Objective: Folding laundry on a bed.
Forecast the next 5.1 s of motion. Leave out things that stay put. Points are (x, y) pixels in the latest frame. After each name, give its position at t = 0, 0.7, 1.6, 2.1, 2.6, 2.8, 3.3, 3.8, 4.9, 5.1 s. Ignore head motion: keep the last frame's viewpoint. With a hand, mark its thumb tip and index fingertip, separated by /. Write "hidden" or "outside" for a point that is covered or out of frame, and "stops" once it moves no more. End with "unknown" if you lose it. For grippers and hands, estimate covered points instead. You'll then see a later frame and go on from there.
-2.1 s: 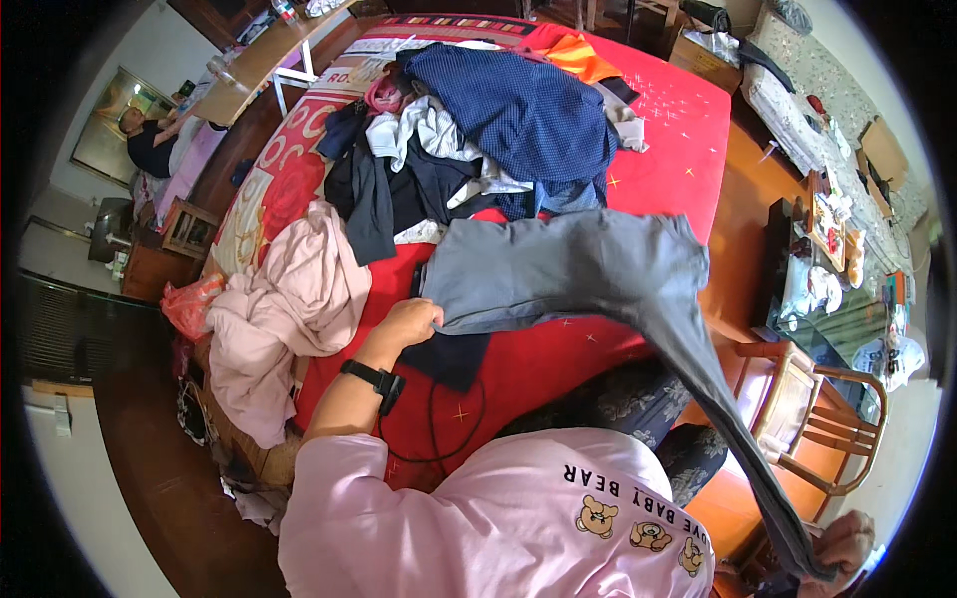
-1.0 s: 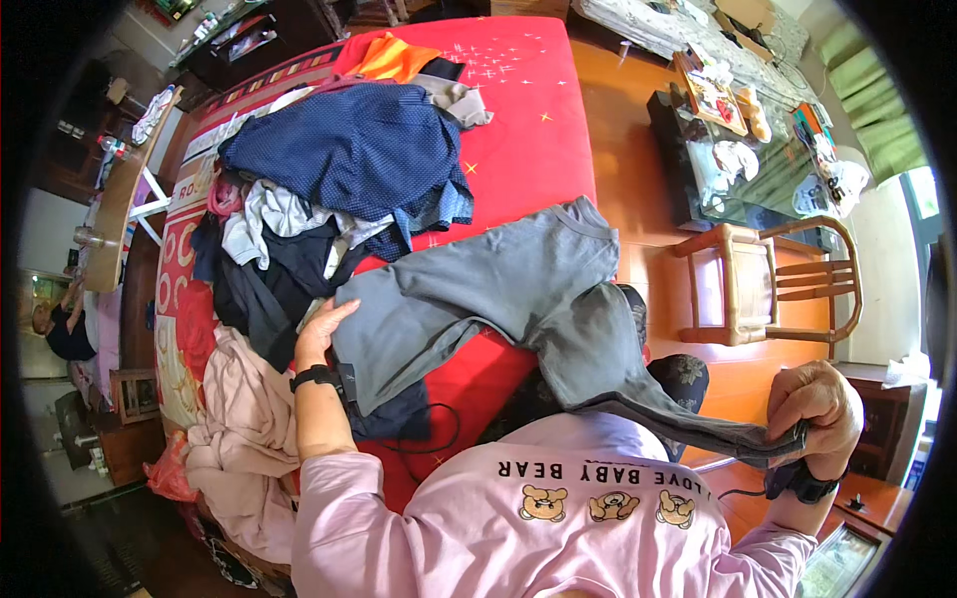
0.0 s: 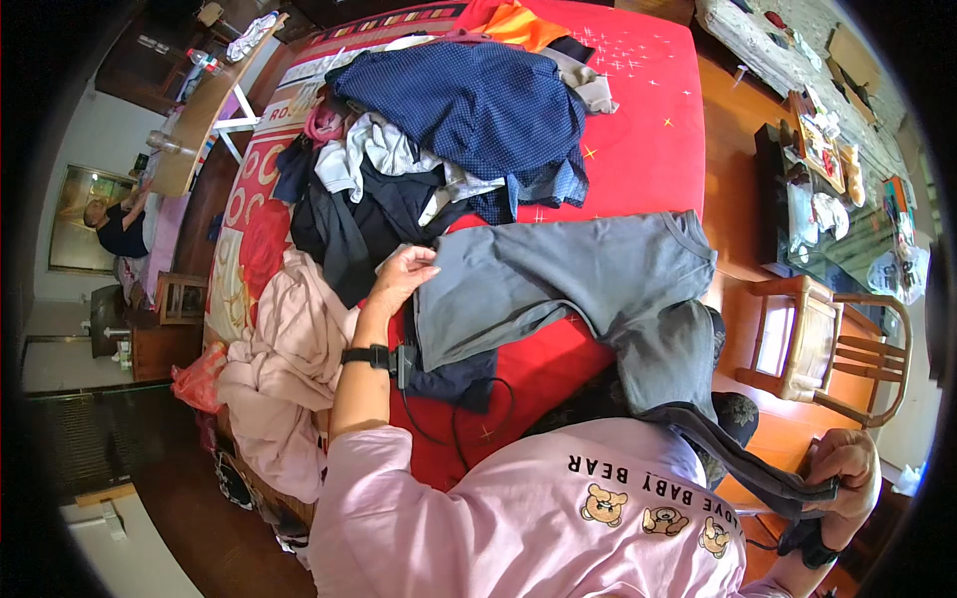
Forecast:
gray long-sleeved shirt: (583, 271) (593, 274) (589, 273) (581, 275) (582, 269) (590, 283) (639, 283) (625, 274) (591, 273) (591, 260)
left hand: (437, 271)/(434, 257) (470, 290)/(467, 299) (449, 255)/(447, 246) (413, 253)/(403, 252) (420, 246)/(407, 242) (521, 225)/(516, 200) (824, 394)/(842, 356) (762, 81)/(765, 74) (590, 344)/(598, 320) (609, 331)/(606, 320)
right hand: (798, 518)/(813, 485) (800, 511)/(815, 480) (809, 499)/(814, 483) (820, 493)/(826, 476) (815, 491)/(820, 468) (834, 464)/(834, 441) (865, 374)/(869, 330) (720, 252)/(687, 256) (688, 295)/(690, 292) (698, 284)/(699, 280)

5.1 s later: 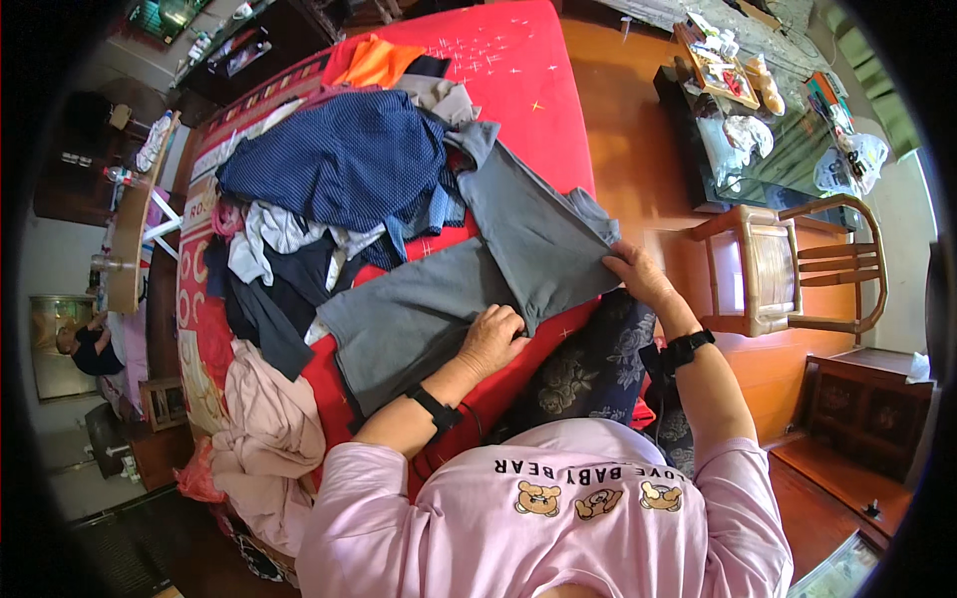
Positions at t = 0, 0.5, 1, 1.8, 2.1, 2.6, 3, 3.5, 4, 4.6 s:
left hand: (525, 340)/(518, 330) (525, 353)/(520, 341) (486, 343)/(483, 329) (484, 360)/(509, 335) (485, 362)/(516, 338) (488, 363)/(517, 332) (356, 304)/(347, 289) (330, 292)/(319, 287) (542, 307)/(532, 293) (552, 299)/(535, 306)
right hand: (606, 263)/(609, 258) (608, 279)/(613, 273) (602, 274)/(612, 270) (594, 229)/(617, 200) (580, 226)/(587, 184) (596, 188)/(597, 179) (617, 216)/(617, 187) (555, 302)/(543, 293) (615, 259)/(624, 239) (613, 268)/(617, 264)

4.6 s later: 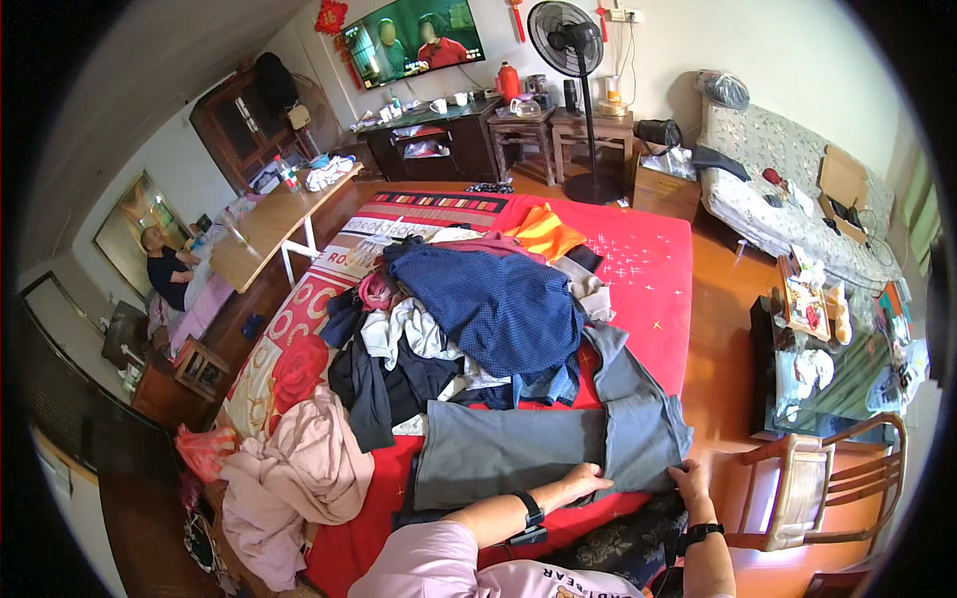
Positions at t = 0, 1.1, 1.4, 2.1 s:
left hand: (613, 483)/(597, 484) (611, 492)/(594, 487) (612, 489)/(595, 486) (593, 504)/(581, 488)

